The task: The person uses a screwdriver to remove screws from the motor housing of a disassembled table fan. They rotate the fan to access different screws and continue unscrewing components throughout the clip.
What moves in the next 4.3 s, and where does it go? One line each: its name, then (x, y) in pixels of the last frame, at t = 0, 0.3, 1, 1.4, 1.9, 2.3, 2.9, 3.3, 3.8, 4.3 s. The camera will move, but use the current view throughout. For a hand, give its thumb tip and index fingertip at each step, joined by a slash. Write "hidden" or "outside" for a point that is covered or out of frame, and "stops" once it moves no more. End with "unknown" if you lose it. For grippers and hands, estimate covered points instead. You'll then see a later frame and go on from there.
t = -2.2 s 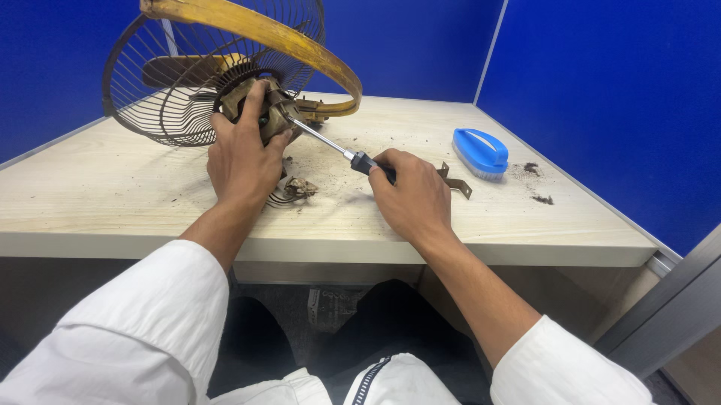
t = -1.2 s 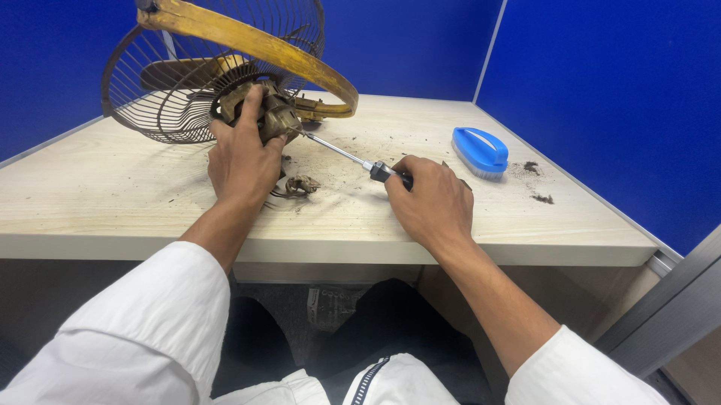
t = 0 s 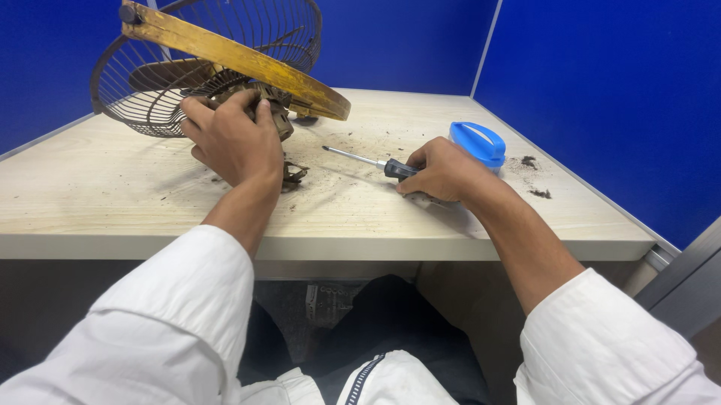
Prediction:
yellow table fan with wire guard and motor: (230, 83) (232, 88) (245, 89) (236, 78) (237, 77) (241, 80) (257, 96) stops
black-handled screwdriver: (394, 169) (391, 170) (390, 170) (389, 168) (388, 167) (384, 164) (388, 171) (413, 173) (429, 177) (436, 163)
left hand: (267, 104)/(254, 100) (270, 101)/(266, 103) (273, 114)/(262, 116) (244, 102)/(257, 82) (248, 97)/(245, 84) (272, 117)/(268, 112) (353, 183)/(350, 179) (382, 175)/(384, 171) (380, 179)/(379, 172) (369, 143)/(364, 140)
right hand: (400, 191)/(403, 184) (406, 193)/(407, 182) (402, 193)/(405, 180) (401, 191)/(407, 181) (400, 190)/(407, 180) (393, 185)/(395, 187) (398, 188)/(403, 193) (427, 191)/(432, 197) (443, 198)/(444, 197) (445, 187)/(447, 189)

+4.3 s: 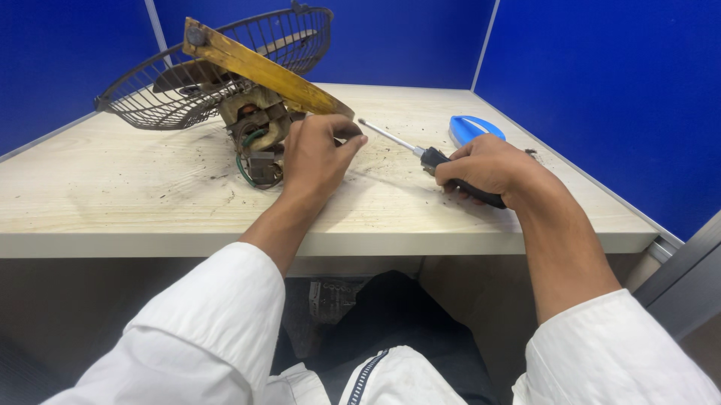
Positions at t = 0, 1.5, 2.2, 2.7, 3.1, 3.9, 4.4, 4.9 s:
black-handled screwdriver: (433, 159) (402, 116) (395, 121) (391, 125) (398, 122) stops
left hand: (364, 139)/(359, 137) (370, 147)/(363, 140) (366, 150)/(360, 141) (369, 154)/(364, 144) stops
right hand: (442, 183)/(444, 185) (379, 142)/(382, 140) (376, 143)/(376, 148) (374, 135)/(376, 155) (376, 141)/(380, 152) (375, 140)/(385, 154) stops

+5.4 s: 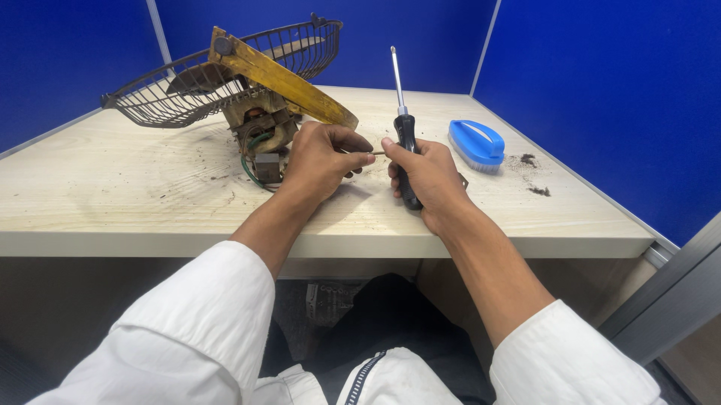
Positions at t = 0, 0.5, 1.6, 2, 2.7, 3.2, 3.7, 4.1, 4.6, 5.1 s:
yellow table fan with wire guard and motor: (246, 92) (246, 92) (246, 92) (246, 92) (246, 92) (246, 92) (249, 104) (243, 97) (240, 78) (284, 54)
black-handled screwdriver: (404, 127) (401, 126) (398, 127) (403, 127) (401, 126) (424, 124) (381, 130) (361, 114) (330, 47) (380, 69)
left hand: (372, 159)/(366, 151) (374, 158)/(367, 151) (375, 159)/(368, 153) (376, 160)/(368, 154) (377, 162)/(369, 154) (351, 129)/(325, 143) (338, 175)/(274, 140) (291, 134)/(218, 128) (283, 99)/(250, 116) (261, 26)/(307, 67)
right hand: (383, 143)/(387, 160) (378, 151)/(382, 160) (380, 149)/(385, 162) (376, 156)/(383, 159) (378, 151)/(384, 161) (395, 143)/(401, 152) (363, 148)/(362, 157) (345, 131)/(338, 127) (302, 51)/(299, 28) (366, 75)/(347, 81)

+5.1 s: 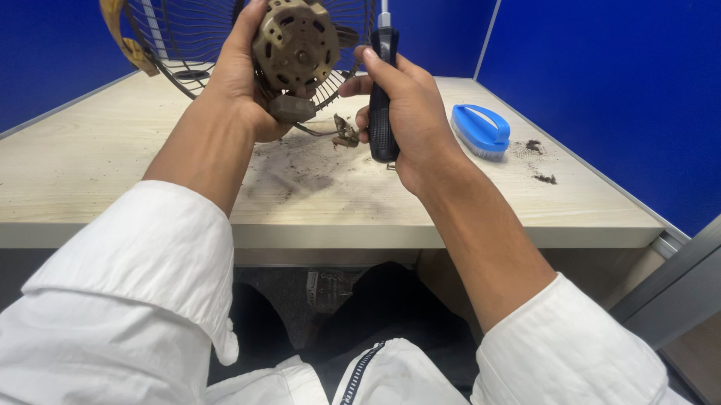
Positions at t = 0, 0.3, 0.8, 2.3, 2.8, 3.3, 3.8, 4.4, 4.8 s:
yellow table fan with wire guard and motor: (282, 32) (254, 19) (261, 35) (279, 49) (276, 51) (272, 45) (265, 43) (266, 40) (260, 41)
black-handled screwdriver: (384, 47) (356, 78) (342, 83) (349, 103) (345, 105) (345, 123) (365, 149) (254, 7) outside
left hand: outside/(306, 47) (197, 7)/(276, 33) (213, 53)/(281, 61) (321, 103)/(289, 61) (317, 105)/(288, 85) (307, 97)/(271, 55) (301, 93)/(262, 48) (301, 106)/(287, 68) (305, 103)/(282, 87)
right hand: (369, 54)/(349, 61) (354, 75)/(339, 97) (329, 88)/(323, 105) (332, 105)/(325, 106) (327, 113)/(326, 104) (331, 132)/(331, 155) (325, 171)/(343, 199) (212, 29)/(224, 29) outside

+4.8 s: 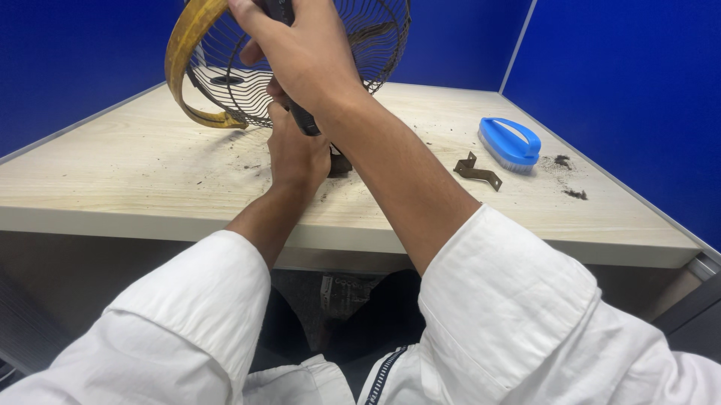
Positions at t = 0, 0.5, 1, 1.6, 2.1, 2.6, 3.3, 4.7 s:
black-handled screwdriver: (279, 13) (339, 126) (380, 146) (370, 151) (361, 151) (368, 156) (370, 154) (382, 150)
left hand: (335, 113)/(313, 97) (328, 106)/(298, 59) (329, 107)/(294, 55) (329, 108)/(303, 58) (324, 106)/(294, 59) (331, 107)/(305, 51) (328, 106)/(300, 57) (338, 115)/(304, 57)
right hand: (235, 3)/(243, 1) (311, 136)/(334, 153) (376, 162)/(393, 154) (360, 155)/(358, 172) (363, 146)/(344, 170) (368, 156)/(355, 176) (374, 149)/(353, 170) (369, 161)/(385, 176)

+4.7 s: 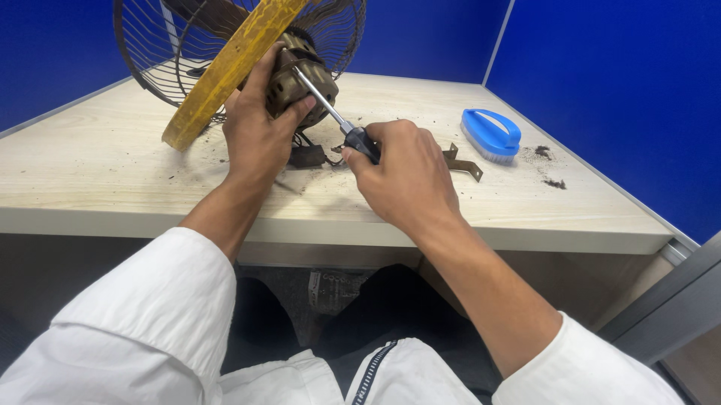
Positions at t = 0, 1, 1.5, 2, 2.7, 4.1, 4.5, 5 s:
black-handled screwdriver: (359, 141) (348, 148) (308, 147) (292, 153) (289, 140) (302, 150) (297, 151) (300, 160)
left hand: (316, 105)/(277, 44) (308, 107)/(275, 48) (325, 107)/(234, 38) (316, 108)/(216, 49) (308, 113)/(229, 47) (315, 113)/(232, 51) (313, 110)/(229, 50) (315, 111)/(227, 55)
right hand: (346, 152)/(364, 168) (344, 144)/(341, 173) (302, 147)/(298, 176) (290, 164)/(283, 185) (284, 148)/(271, 169) (323, 144)/(305, 173) (307, 138)/(297, 178) (301, 155)/(289, 192)

